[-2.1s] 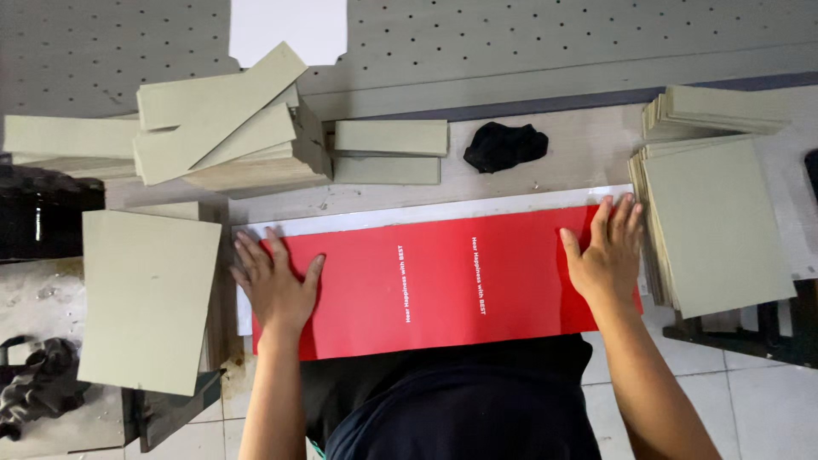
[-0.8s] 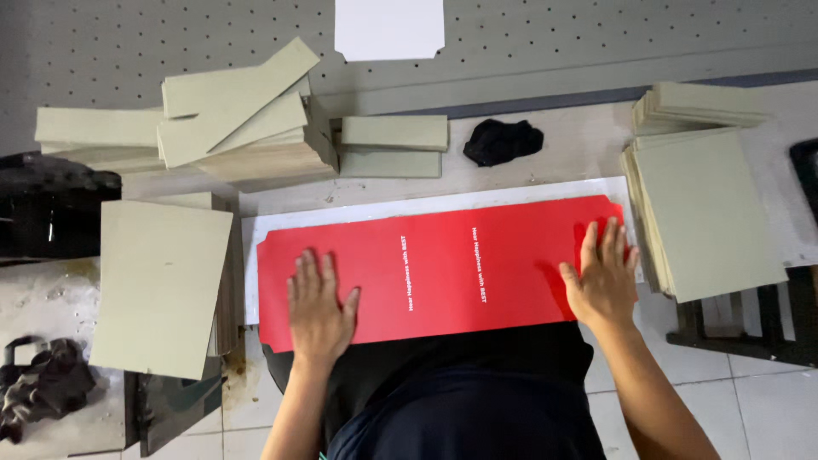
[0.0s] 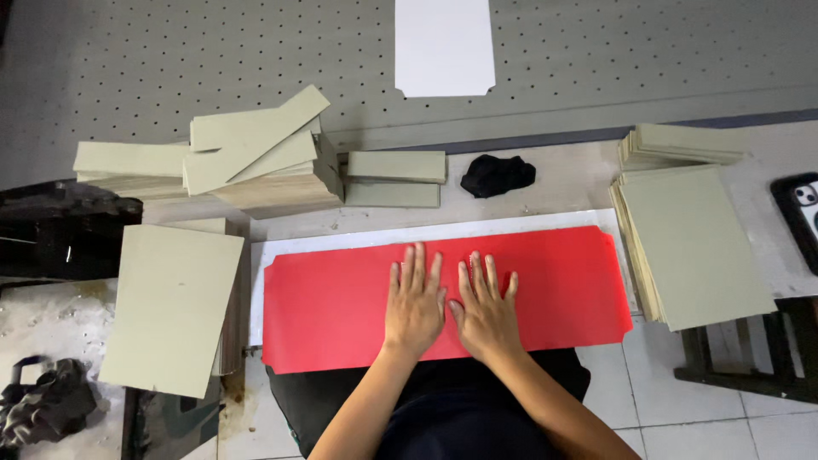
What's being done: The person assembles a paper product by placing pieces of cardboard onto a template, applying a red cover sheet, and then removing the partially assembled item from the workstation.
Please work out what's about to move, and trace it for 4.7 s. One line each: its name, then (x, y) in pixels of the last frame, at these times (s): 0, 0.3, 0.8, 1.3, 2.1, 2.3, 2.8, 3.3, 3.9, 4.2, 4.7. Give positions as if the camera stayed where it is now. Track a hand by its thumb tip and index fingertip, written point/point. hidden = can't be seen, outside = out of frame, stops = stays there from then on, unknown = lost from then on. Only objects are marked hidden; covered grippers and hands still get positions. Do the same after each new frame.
red cover sheet with white back: (447, 298) (443, 294) (444, 297) (446, 299) (443, 242) (449, 231) outside (481, 71) stops
large grey cardboard panel: (697, 247) (697, 247) (697, 247) (697, 247) (697, 247) (697, 247) (697, 247) (690, 237) (588, 264) (543, 306) (540, 291)
left hand: (445, 292)/(439, 255) (330, 320)/(306, 288) (317, 371)/(327, 329) (289, 354)/(282, 344) (212, 295)/(202, 296) (164, 279)/(161, 278) outside (342, 313)/(337, 292) (353, 318)/(355, 301) (372, 323)/(370, 299) (374, 323)/(370, 299)
right hand: (451, 303)/(460, 264) (540, 285)/(564, 250) (549, 349)/(551, 323) (600, 322)/(578, 322) (648, 204)/(668, 197) (692, 180)/(705, 163) outside (628, 244)/(672, 221) (577, 295)/(569, 284) (533, 354)/(519, 345) (529, 333)/(516, 326)

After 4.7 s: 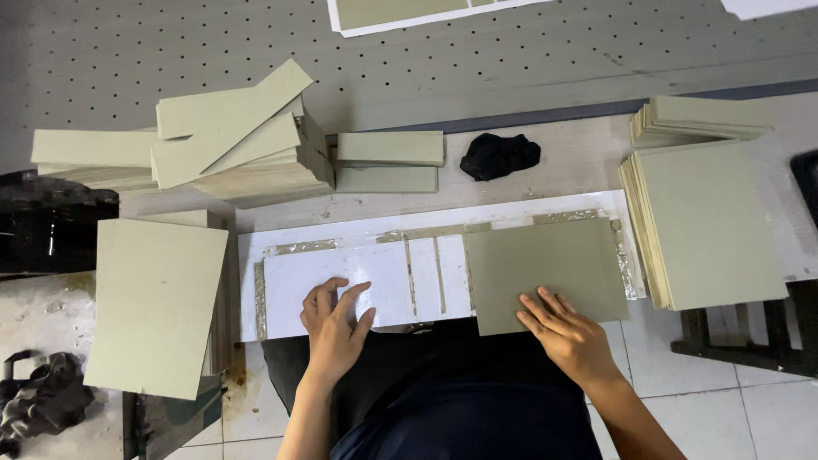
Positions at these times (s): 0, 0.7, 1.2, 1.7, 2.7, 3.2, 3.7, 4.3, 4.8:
large grey cardboard panel: (711, 225) (706, 223) (443, 250) (336, 303) stops
narrow grey cardboard strip: hidden hidden hidden (387, 177) (387, 177) (367, 181) (455, 293) (453, 283) (454, 284)
left hand: (371, 312)/(367, 286) (332, 311)/(330, 291) (259, 370)/(251, 360) (317, 331)/(318, 307) (321, 316)/(315, 297) (317, 329)/(316, 306) (438, 308)/(447, 292) (450, 284)/(456, 263) (402, 321)/(412, 293)
right hand: (533, 318)/(520, 312) (643, 249)/(676, 220) (466, 326)/(440, 301) (349, 349)/(331, 332) (396, 223)/(381, 206) (413, 192)/(394, 190) (465, 309)/(465, 297) (468, 300)/(467, 294) (410, 198)/(402, 189)

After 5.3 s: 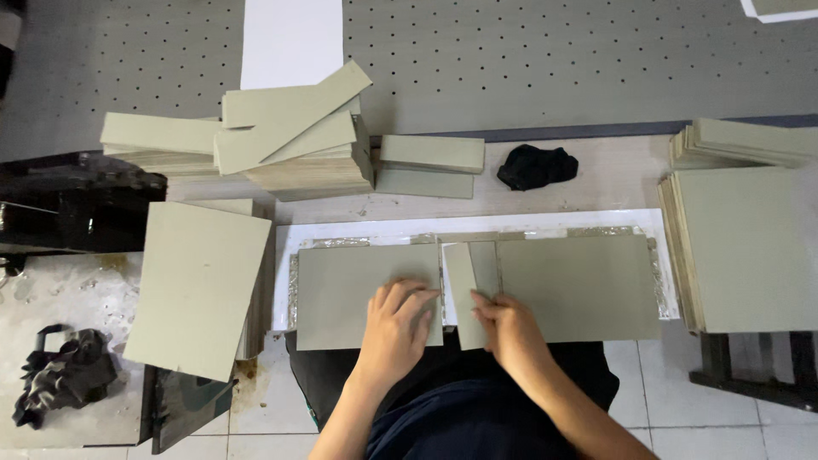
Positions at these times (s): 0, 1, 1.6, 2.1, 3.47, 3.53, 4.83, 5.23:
red cover sheet with white back: (293, 41) (293, 41) (293, 41) (293, 41) outside outside outside (764, 309)
left hand: (426, 312)/(437, 294) (463, 299)/(464, 266) (466, 295)/(462, 263) (466, 295)/(455, 259) (427, 281)/(415, 263) (427, 281)/(415, 263) (500, 113)/(489, 102) (292, 257)/(291, 247)
right hand: (476, 311)/(470, 295) (488, 306)/(478, 277) (511, 292)/(517, 249) (530, 297)/(531, 269) (487, 87)/(494, 58) (492, 85)/(500, 54) unknown

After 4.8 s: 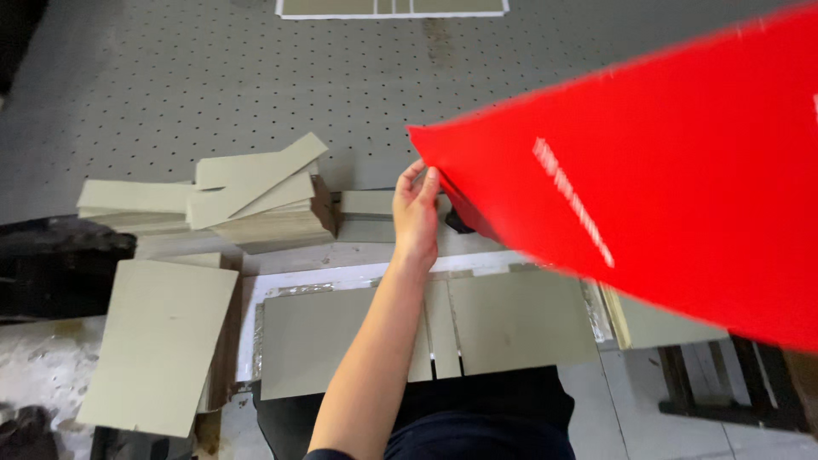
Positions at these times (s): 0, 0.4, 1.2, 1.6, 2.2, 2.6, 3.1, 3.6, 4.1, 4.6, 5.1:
red cover sheet with white back: (665, 172) (529, 300) (439, 325) (440, 321) (420, 324) (414, 322) (416, 323) (416, 319) (425, 318) stops
left hand: (430, 170)/(422, 161) (249, 306)/(249, 296) (243, 351)/(259, 311) (246, 344)/(264, 307) (250, 355)/(264, 311) (246, 348)/(265, 305) (248, 348)/(265, 305) (277, 321)/(278, 299) (347, 305)/(312, 278) (386, 309)/(385, 275) (428, 313)/(421, 279)

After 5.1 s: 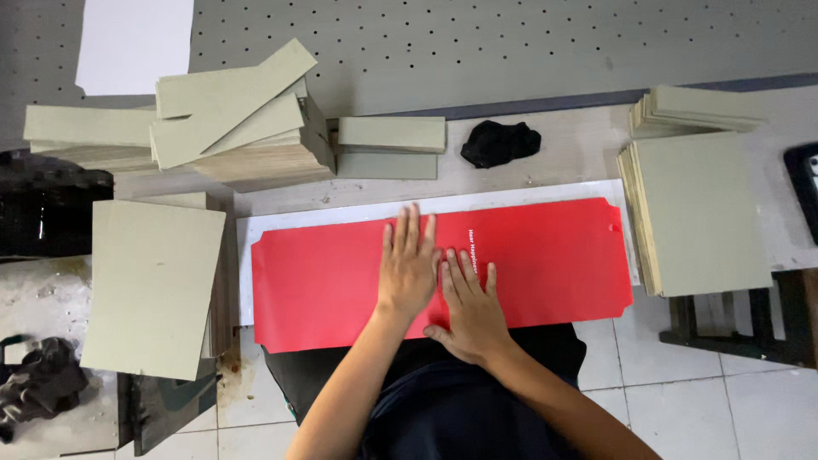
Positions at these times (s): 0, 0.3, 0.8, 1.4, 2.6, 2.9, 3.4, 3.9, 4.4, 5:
red cover sheet with white back: (441, 272) (440, 276) (442, 274) (440, 272) (537, 174) (614, 109) outside stops
large grey cardboard panel: hidden hidden hidden hidden (727, 157) (786, 88) outside outside outside hidden
large grey cardboard panel: hidden hidden hidden hidden (380, 250) (486, 185) outside stops
narrow grey cardboard strip: hidden hidden hidden hidden (584, 200) (654, 116) outside stops
narrow grey cardboard strip: hidden hidden hidden hidden (523, 215) (597, 133) outside stops
large grey cardboard panel: (702, 213) (702, 213) (702, 213) (702, 213) (702, 213) (702, 213) (691, 224) (576, 245) (557, 281) (545, 270)
left hand: (441, 259)/(435, 222) (388, 309)/(374, 274) (416, 271)/(408, 231) (314, 292)/(280, 258) (252, 262)/(249, 234) outside (432, 305)/(433, 262) (406, 295)/(413, 277) (396, 292)/(398, 276) (394, 294)/(397, 277)
right hand: (421, 335)/(442, 266) (478, 306)/(500, 251) (446, 242)/(463, 201) (556, 255)/(581, 217) (783, 149)/(799, 127) unknown

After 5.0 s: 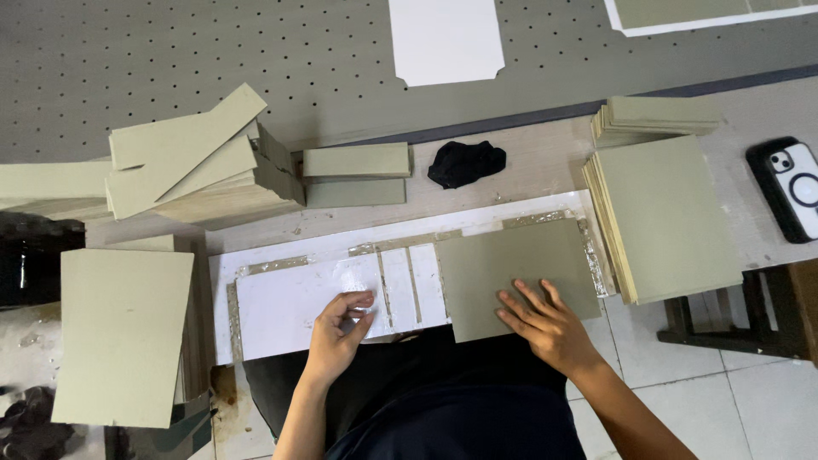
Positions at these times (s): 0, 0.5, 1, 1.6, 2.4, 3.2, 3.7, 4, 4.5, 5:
large grey cardboard panel: (668, 218) (665, 215) (401, 260) (309, 318) stops
narrow grey cardboard strip: hidden hidden hidden (357, 193) (357, 193) (405, 219) (428, 296) stops
narrow grey cardboard strip: (355, 160) (355, 160) (355, 160) (355, 160) (355, 160) (355, 160) (355, 160) (355, 160) (354, 156) (367, 134)
left hand: (371, 315)/(373, 297) (343, 318)/(342, 283) (252, 382)/(238, 365) (312, 339)/(304, 310) (311, 334)/(300, 307) (294, 333)/(285, 315) (415, 304)/(425, 288) (421, 295)/(425, 266) (425, 289)/(422, 262) (374, 323)/(363, 283)
right hand: (519, 318)/(498, 312) (599, 250)/(643, 220) (458, 331)/(442, 306) (345, 357)/(325, 347) (347, 362)/(322, 343) (430, 241)/(430, 210) (442, 302)/(441, 292) (439, 301)/(438, 297) (379, 187)/(373, 158) (404, 168)/(400, 149)

